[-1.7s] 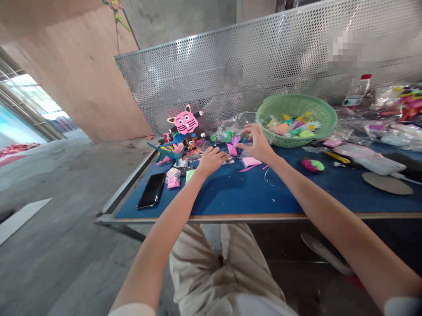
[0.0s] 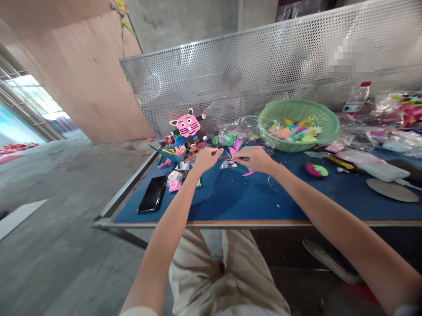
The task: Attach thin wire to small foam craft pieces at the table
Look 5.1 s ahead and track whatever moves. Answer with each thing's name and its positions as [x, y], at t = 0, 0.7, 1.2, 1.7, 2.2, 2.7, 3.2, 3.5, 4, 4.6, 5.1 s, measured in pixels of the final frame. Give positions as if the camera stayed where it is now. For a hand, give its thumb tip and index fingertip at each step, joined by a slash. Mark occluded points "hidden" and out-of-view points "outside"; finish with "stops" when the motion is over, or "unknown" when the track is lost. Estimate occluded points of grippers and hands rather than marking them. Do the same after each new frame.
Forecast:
thin silver wire: [228, 154] [228, 156] [229, 153] [228, 152] [231, 157] [231, 157] [230, 156] [230, 154] [236, 153] stops
left hand: [224, 150]/[222, 158] [224, 150]/[226, 152] [227, 146]/[228, 148] [226, 143]/[228, 143] [230, 154]/[230, 156] [229, 153]/[228, 153] [229, 152]/[228, 153] [228, 149]/[227, 152] [232, 154]/[233, 154] [232, 155]/[233, 150] [240, 165]/[235, 152]
right hand: [233, 160]/[231, 162] [231, 161]/[230, 163] [231, 159]/[231, 161] [232, 162]/[232, 163] [233, 160]/[233, 162] [233, 163]/[233, 164] [232, 162]/[232, 164] [232, 160]/[232, 163] [235, 153]/[233, 154] [239, 153]/[236, 152] [239, 154]/[234, 155]

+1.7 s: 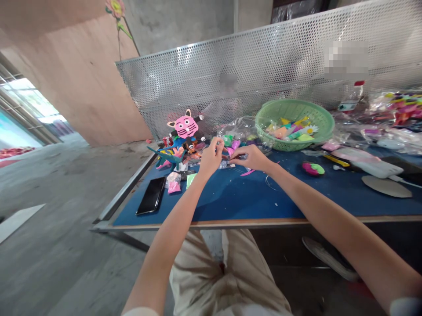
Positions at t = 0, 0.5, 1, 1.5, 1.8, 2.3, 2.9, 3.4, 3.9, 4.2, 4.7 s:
thin silver wire: [226, 152] [229, 157] [229, 157] [228, 156] [228, 154] [233, 153] [233, 150] [233, 150] [237, 151] stops
left hand: [223, 143]/[225, 143] [228, 154]/[228, 156] [227, 153]/[226, 153] [226, 152]/[226, 154] [226, 149]/[225, 152] [229, 154]/[231, 154] [230, 155]/[231, 150] [238, 165]/[233, 152] [238, 152]/[236, 159] [234, 152]/[235, 159] [234, 154]/[236, 160]
right hand: [230, 162]/[230, 163] [231, 160]/[231, 162] [231, 163]/[231, 164] [230, 162]/[230, 164] [230, 161]/[230, 163] [233, 153]/[231, 154] [237, 153]/[234, 152] [237, 154]/[232, 155] [239, 151]/[235, 151] [237, 151]/[235, 151] [238, 147]/[235, 149]

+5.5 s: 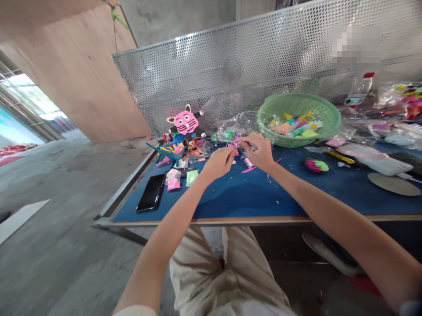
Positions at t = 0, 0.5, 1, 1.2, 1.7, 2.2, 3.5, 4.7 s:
thin silver wire: [235, 145] [235, 144] [232, 125] [236, 129] [226, 139] [235, 142] [226, 142] [230, 145]
left hand: [234, 153]/[236, 156] [232, 153]/[234, 152] [219, 139]/[223, 139] [228, 143]/[230, 139] [229, 145]/[230, 143] [227, 144]/[230, 143] [226, 144]/[224, 146] [229, 147]/[228, 147]
right hand: [239, 142]/[234, 143] [238, 142]/[235, 143] [250, 131]/[250, 136] [251, 134]/[251, 136] [244, 140]/[246, 145] [246, 137]/[245, 141] [248, 138]/[253, 120] [233, 146]/[232, 146]

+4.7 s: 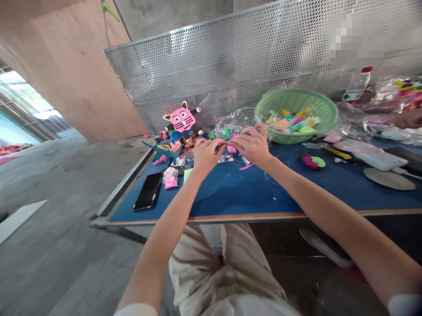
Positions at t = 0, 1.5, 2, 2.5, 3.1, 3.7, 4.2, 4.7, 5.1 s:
left hand: [226, 144]/[225, 145] [223, 148]/[225, 146] [232, 151]/[226, 144] [233, 148]/[223, 144] [233, 149]/[228, 144] [227, 144]/[227, 141] [235, 149]/[226, 145] [233, 149]/[228, 144] [231, 150]/[229, 144]

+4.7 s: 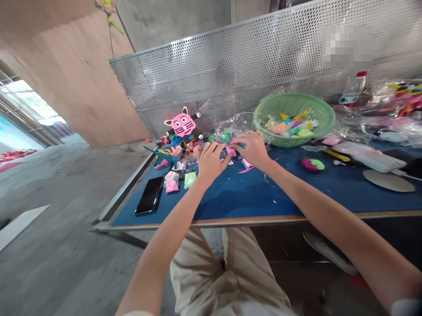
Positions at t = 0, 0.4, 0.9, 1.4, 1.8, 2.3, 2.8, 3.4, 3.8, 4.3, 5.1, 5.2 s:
left hand: [232, 152]/[227, 148] [231, 154]/[229, 147] [233, 153]/[224, 149] [223, 144]/[218, 143] [221, 143]/[223, 148] unknown
right hand: [231, 143]/[230, 147] [231, 144]/[229, 147] [232, 147]/[229, 149] [239, 137]/[237, 140] [237, 142]/[236, 146] [237, 142]/[236, 146] [245, 131]/[242, 134] [230, 141]/[228, 146] [227, 145]/[224, 143] [225, 144]/[226, 150] [225, 146]/[229, 153] [226, 148]/[227, 152]

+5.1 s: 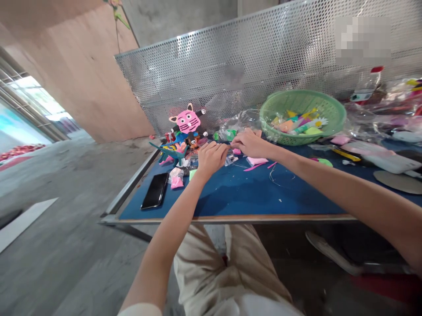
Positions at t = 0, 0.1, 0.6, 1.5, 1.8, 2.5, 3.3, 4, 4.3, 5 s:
right hand: [231, 143]/[234, 150] [232, 146]/[233, 149] [234, 146]/[230, 152] [233, 144]/[233, 148] [235, 149]/[236, 151] [232, 138]/[234, 137] unknown

